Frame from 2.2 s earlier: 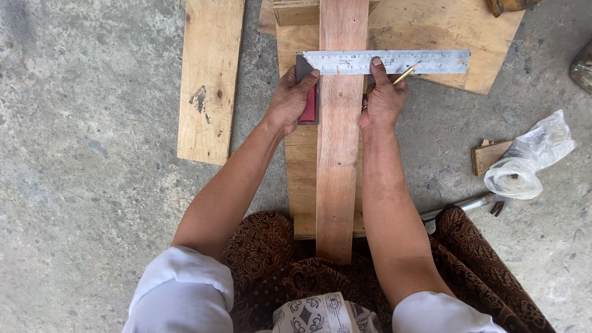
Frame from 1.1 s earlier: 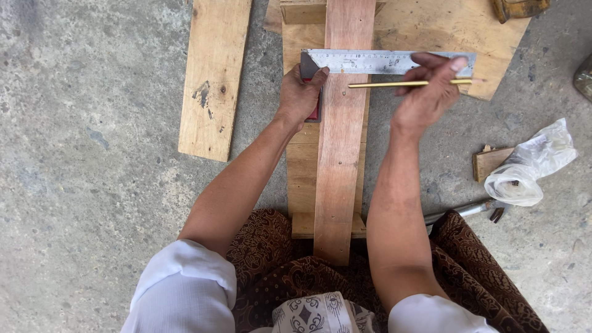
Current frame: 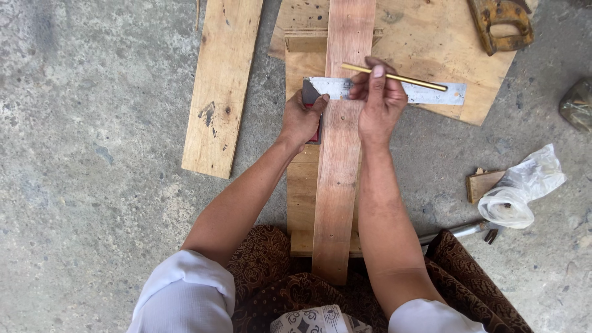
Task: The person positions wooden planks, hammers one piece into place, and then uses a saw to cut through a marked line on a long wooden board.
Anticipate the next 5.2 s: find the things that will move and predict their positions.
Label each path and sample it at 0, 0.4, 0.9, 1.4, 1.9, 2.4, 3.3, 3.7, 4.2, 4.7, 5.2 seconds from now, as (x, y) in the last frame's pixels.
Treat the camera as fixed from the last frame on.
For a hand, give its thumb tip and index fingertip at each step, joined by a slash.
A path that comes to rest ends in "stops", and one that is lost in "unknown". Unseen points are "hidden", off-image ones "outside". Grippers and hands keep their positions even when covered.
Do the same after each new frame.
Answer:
long reddish wooden plank: (347, 85) (347, 85) (347, 85) (347, 85) (347, 85) (347, 85) (324, 58) (307, 51) (260, 31) (257, 29) (294, 67)
metal try square with red handle: (363, 90) (360, 93) (363, 91) (362, 92) (359, 92) (370, 98) (415, 151) stops
yellow pencil: (395, 77) (376, 100) (376, 85) (388, 78) (427, 85) (365, 137) (364, 174) (333, 169) (345, 154) (262, 176) (338, 157)
low plywood bench: (326, 149) (326, 149) (326, 149) (326, 149) (326, 149) (326, 149) (326, 149) (303, 152) (294, 147) (231, 118) (232, 128)
left hand: (326, 96)/(320, 95) (323, 99)/(318, 97) (326, 100)/(321, 99) (326, 98)/(320, 98) (322, 98)/(318, 97) (335, 105)/(340, 120) (337, 124)/(288, 70) (323, 123)/(271, 68) (295, 90)/(208, 14) (270, 115)/(210, 40) (274, 136)/(252, 66)
right hand: (375, 71)/(367, 62) (355, 81)/(356, 71) (347, 75)/(345, 79) (358, 72)/(356, 80) (399, 69)/(394, 74) (342, 106)/(366, 89) (353, 154)/(366, 148) (319, 158)/(340, 153) (323, 116)/(331, 116) (265, 142)/(266, 135) (338, 125)/(349, 133)

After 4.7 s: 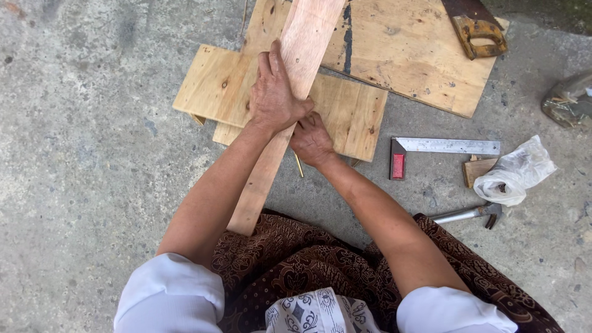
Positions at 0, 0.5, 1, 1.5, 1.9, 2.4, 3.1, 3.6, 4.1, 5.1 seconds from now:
long reddish wooden plank: (310, 32) (329, 71) (351, 112) (369, 124) (373, 121) (373, 119) (379, 97) (367, 96) stops
yellow pencil: (296, 157) (362, 149) (386, 153) (411, 156) (429, 139) (452, 172) (457, 161) stops
low plywood bench: (279, 102) (279, 112) (277, 114) (295, 122) (305, 117) stops
hand saw with wooden handle: (464, 7) (464, 7) (464, 7) (464, 7) (464, 7) (464, 7) (464, 7) (464, 7) (464, 7) (469, 70)
left hand: (309, 105)/(273, 42) (307, 130)/(295, 72) (308, 146)/(324, 98) (349, 156)/(353, 114) (356, 144)/(359, 109) (365, 139)/(370, 105) (380, 119)/(364, 84) (373, 120)/(347, 91) (375, 123)/(348, 94) (376, 121)/(347, 97)
right hand: (296, 140)/(297, 135) (360, 130)/(369, 140) (376, 138)/(369, 145) (392, 137)/(391, 137) (403, 155)/(395, 158) (428, 174)/(424, 183) (430, 123)/(433, 117) (446, 99)/(456, 94) (444, 89)/(460, 84) (386, 166)/(399, 156)

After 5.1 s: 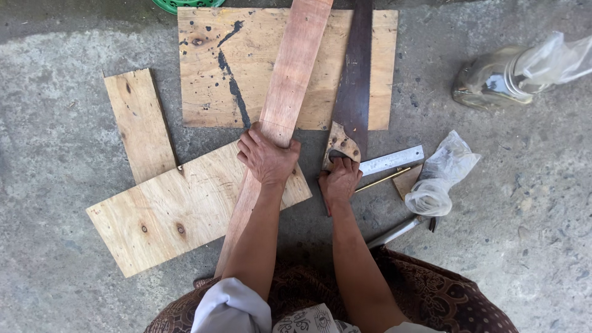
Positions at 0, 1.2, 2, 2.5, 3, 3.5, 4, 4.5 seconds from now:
long reddish wooden plank: (277, 126) (281, 146) (289, 139) (293, 134) (295, 136) (293, 133) (295, 135) (297, 129)
hand saw with wooden handle: (353, 93) (338, 162) (304, 156) (306, 149) (311, 149) (298, 129) (293, 120) (292, 119)
left hand: (295, 143)/(256, 128) (291, 166)/(278, 126) (296, 122)/(292, 119) (296, 118)/(292, 119) (296, 120)/(294, 120) (296, 120)/(292, 118) (297, 121)/(291, 118) (302, 152)/(283, 114)
right hand: (326, 175)/(336, 160) (357, 184)/(348, 190) (330, 195)/(331, 208) (329, 195)/(331, 208) (338, 200)/(340, 217) (329, 179)/(331, 198) (324, 168)/(329, 188) (320, 161)/(328, 180)

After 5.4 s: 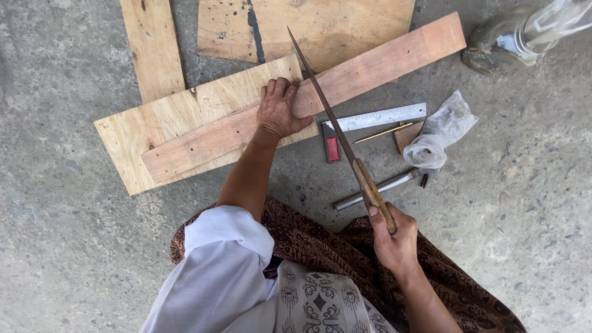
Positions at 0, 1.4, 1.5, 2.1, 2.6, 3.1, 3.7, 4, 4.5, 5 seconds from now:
hand saw with wooden handle: (337, 128) (316, 72) (323, 94) (335, 115) (327, 106) (321, 91) (332, 111) (315, 75) stops
right hand: (375, 206)/(376, 224) (340, 135)/(341, 157) (351, 167)/(349, 185) (367, 192)/(364, 209) (355, 179)/(353, 194) (348, 161)/(348, 182) (357, 181)/(357, 199) (338, 141)/(340, 161) stops

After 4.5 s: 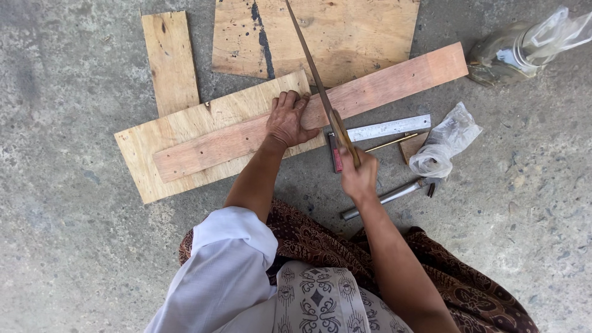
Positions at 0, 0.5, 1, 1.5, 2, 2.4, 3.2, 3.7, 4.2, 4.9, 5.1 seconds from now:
hand saw with wooden handle: (322, 90) (322, 88) (326, 97) (329, 108) (323, 87) (328, 107) (333, 117) (326, 102) (327, 94) (337, 134) (318, 88)
right hand: (344, 148)/(345, 167) (347, 147)/(347, 167) (351, 157)/(351, 178) (356, 173)/(357, 192) (341, 146)/(342, 166) (355, 166)/(356, 186) (362, 185)/(360, 201) (351, 167)/(351, 186) (351, 161)/(348, 176) (366, 202)/(362, 214) (343, 149)/(344, 165)

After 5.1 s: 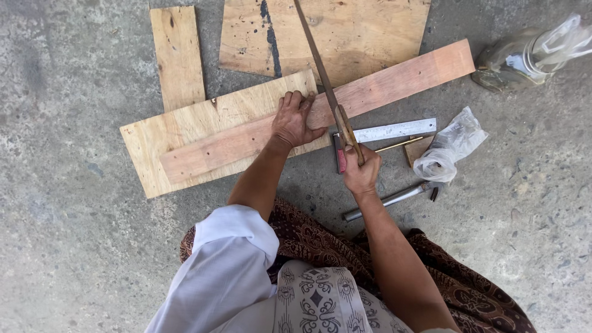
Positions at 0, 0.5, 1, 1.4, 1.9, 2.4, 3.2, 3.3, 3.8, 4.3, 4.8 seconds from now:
long reddish wooden plank: (320, 110) (317, 107) (325, 104) (320, 108) (319, 102) (308, 102) (307, 96) (308, 95) (307, 96) (309, 101) (307, 94)
hand saw with wooden handle: (327, 85) (344, 124) (331, 81) (337, 110) (335, 90) (335, 87) (337, 82) (339, 81) (324, 79) (318, 81) (320, 83)
left hand: (324, 132)/(312, 93) (322, 128)/(307, 91) (326, 130)/(310, 94) (323, 131)/(310, 93) (322, 125)/(308, 88) (317, 124)/(294, 85) (315, 117)/(299, 80) (314, 116)/(299, 79) (313, 119)/(299, 81) (305, 101)/(300, 86) (307, 119)/(301, 80)
right hand: (350, 148)/(350, 163) (375, 195)/(371, 210) (358, 144)/(356, 162) (369, 173)/(365, 190) (361, 153)/(358, 168) (354, 148)/(354, 163) (354, 144)/(348, 159) (353, 143)/(348, 157) (339, 147)/(335, 162) (334, 143)/(334, 158) (347, 141)/(344, 156)

